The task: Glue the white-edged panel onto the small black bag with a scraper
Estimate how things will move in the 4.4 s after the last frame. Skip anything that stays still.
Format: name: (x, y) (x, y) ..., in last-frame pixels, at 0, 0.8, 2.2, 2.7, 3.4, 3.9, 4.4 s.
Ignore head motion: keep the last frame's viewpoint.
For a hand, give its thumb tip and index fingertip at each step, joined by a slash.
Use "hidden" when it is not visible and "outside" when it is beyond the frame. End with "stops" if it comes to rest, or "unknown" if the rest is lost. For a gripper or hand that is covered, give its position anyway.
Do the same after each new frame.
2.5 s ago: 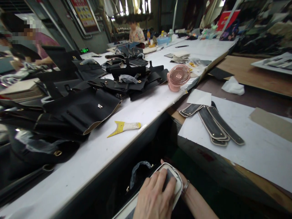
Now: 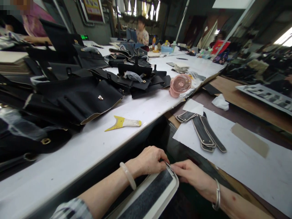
small black handbag: (135, 192) (138, 190) (134, 185) (142, 178) (140, 177) (138, 187) (142, 175)
white-edged panel: (151, 196) (152, 194) (144, 203) (146, 198) (147, 196) (148, 200) (150, 191)
right hand: (169, 167)/(166, 176) (164, 176)/(177, 174) (164, 168)/(159, 159) (141, 159)/(147, 167) (129, 158)/(135, 161) (134, 174)/(138, 180) unknown

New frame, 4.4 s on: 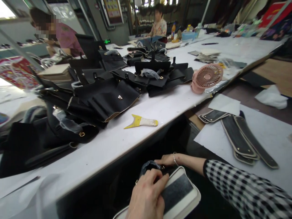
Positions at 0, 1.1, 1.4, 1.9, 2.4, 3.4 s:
small black handbag: (157, 178) (146, 195) (150, 196) (152, 191) (151, 196) (152, 194)
white-edged panel: (167, 196) (160, 214) (157, 215) (167, 204) (159, 209) (161, 210)
left hand: (155, 199)/(171, 179) (166, 203)/(172, 192) (132, 215)/(137, 196) (136, 196)/(134, 180) (136, 183)/(139, 183) (130, 216)/(133, 210)

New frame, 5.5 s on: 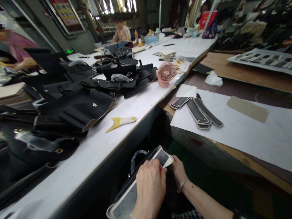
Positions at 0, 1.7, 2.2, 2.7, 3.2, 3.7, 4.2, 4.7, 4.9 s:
small black handbag: (139, 173) (139, 178) (142, 172) (140, 175) (131, 176) (144, 170) (146, 167) stops
white-edged panel: (139, 186) (145, 180) (150, 177) (145, 185) (136, 185) (150, 175) (152, 173) (154, 171) (155, 172)
yellow scraper with white handle: (121, 122) (121, 122) (121, 122) (121, 122) (132, 113) (156, 130) (187, 152) (179, 168) (179, 168)

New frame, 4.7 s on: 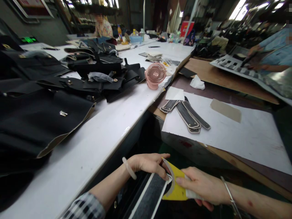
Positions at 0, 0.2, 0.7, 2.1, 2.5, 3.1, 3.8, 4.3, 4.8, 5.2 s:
small black handbag: (139, 192) (139, 191) (141, 192) (134, 203) (140, 199) (138, 193) (138, 193) (140, 199) (134, 215) (138, 213)
white-edged panel: (151, 198) (151, 197) (153, 198) (145, 203) (148, 202) (151, 196) (154, 194) (155, 200) (141, 218) (144, 216)
yellow scraper with white handle: (179, 186) (179, 185) (177, 188) (188, 193) (175, 176) (171, 165) (166, 158) (169, 164) (173, 177) (176, 176)
left hand: (171, 184)/(174, 179) (170, 183)/(171, 156) (167, 180)/(166, 150) (153, 165)/(158, 162) (156, 166)/(163, 166) (152, 166)/(151, 158) (152, 167)/(156, 166) (153, 168)/(157, 173) (153, 163)/(156, 171) (154, 169)/(158, 166)
right hand: (176, 179)/(182, 189) (176, 180)/(182, 189) (175, 182)/(179, 192) (179, 194)/(182, 216) (165, 169)/(159, 168) (165, 162)/(170, 158) (148, 154)/(158, 152) (151, 157)/(161, 158) (155, 163)/(165, 166) (160, 160)/(170, 167)

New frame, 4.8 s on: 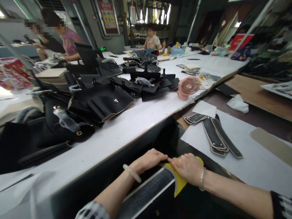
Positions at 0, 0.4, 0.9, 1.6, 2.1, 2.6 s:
white-edged panel: (147, 193) (150, 193) (151, 193) (150, 187) (152, 186) hidden
yellow scraper with white handle: (182, 176) (185, 177) (179, 170) (164, 167) (120, 187) (113, 195)
left hand: (168, 156)/(168, 165) (168, 161)/(171, 162) (167, 160)/(168, 166) (105, 187)/(117, 179) (122, 178)/(129, 177) unknown
right hand: (169, 158)/(177, 167) (174, 158)/(181, 170) (172, 153)/(176, 162) (157, 154)/(155, 154) (101, 195)/(116, 182) (91, 218)/(108, 193)

